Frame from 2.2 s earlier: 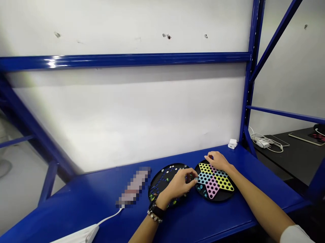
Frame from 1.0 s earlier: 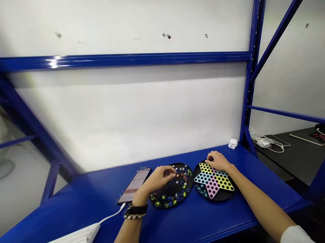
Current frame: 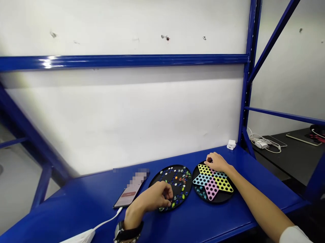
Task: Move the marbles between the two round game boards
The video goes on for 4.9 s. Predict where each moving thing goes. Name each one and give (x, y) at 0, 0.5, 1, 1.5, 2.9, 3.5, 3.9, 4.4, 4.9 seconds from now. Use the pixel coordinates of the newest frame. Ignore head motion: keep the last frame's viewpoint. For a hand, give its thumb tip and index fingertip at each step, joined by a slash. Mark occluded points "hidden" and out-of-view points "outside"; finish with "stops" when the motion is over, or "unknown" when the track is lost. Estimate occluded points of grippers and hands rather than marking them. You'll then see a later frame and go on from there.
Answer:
left hand: (168, 206)/(170, 202) (168, 211)/(170, 208) (175, 208)/(174, 205) (193, 171)/(193, 170) (191, 190)/(190, 187) (197, 172)/(197, 171) (184, 202)/(185, 195) (181, 178)/(180, 178) unknown

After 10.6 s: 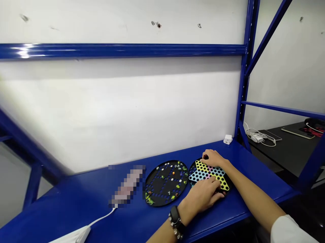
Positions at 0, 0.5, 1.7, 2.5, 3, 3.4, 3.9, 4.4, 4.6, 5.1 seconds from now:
bunch of green marbles: (149, 198) (149, 198) (149, 198) (149, 198) (149, 198) (149, 198) (148, 195) (150, 195) (149, 192) (175, 187)
left hand: (223, 196)/(220, 192) (170, 182)/(172, 181) (180, 188)/(183, 183) (191, 180)/(193, 180) (216, 196)/(215, 192) (195, 196)/(199, 188) (152, 200)/(157, 191) (151, 198)/(154, 195) (154, 194)/(155, 192) (180, 189)/(180, 187)

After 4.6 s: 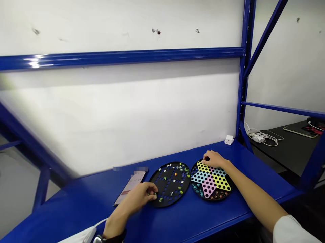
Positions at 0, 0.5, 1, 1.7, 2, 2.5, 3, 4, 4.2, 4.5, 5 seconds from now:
bunch of green marbles: (152, 194) (177, 188) hidden hidden hidden hidden hidden (175, 183) (175, 184) (182, 178) (192, 170)
left hand: (156, 196)/(158, 194) (182, 191)/(181, 189) (184, 187)/(183, 190) (183, 188)/(183, 190) (181, 185)/(182, 187) (180, 184)/(177, 193) (176, 182)/(177, 184) (178, 184)/(177, 189) (177, 184)/(175, 191) (178, 184)/(176, 192) (198, 163)/(197, 167)
right hand: (202, 160)/(206, 163) (202, 161)/(206, 163) (202, 161)/(206, 163) (204, 149)/(207, 156) (204, 148)/(209, 157) (203, 149)/(210, 158) stops

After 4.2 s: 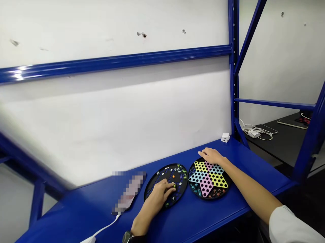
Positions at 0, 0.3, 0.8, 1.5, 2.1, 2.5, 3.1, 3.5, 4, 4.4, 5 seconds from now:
bunch of green marbles: (174, 186) (180, 179) (190, 170) (202, 159) hidden hidden hidden hidden hidden hidden hidden
green glass marble: hidden hidden hidden hidden (185, 174) (185, 174) (188, 193) (198, 229) hidden hidden hidden
left hand: (176, 186)/(174, 193) (176, 186)/(175, 193) (195, 163)/(195, 167) (188, 152)/(192, 152) (178, 165)/(179, 164) (181, 167)/(182, 167) (190, 181)/(187, 180) (190, 180)/(186, 182) outside unknown

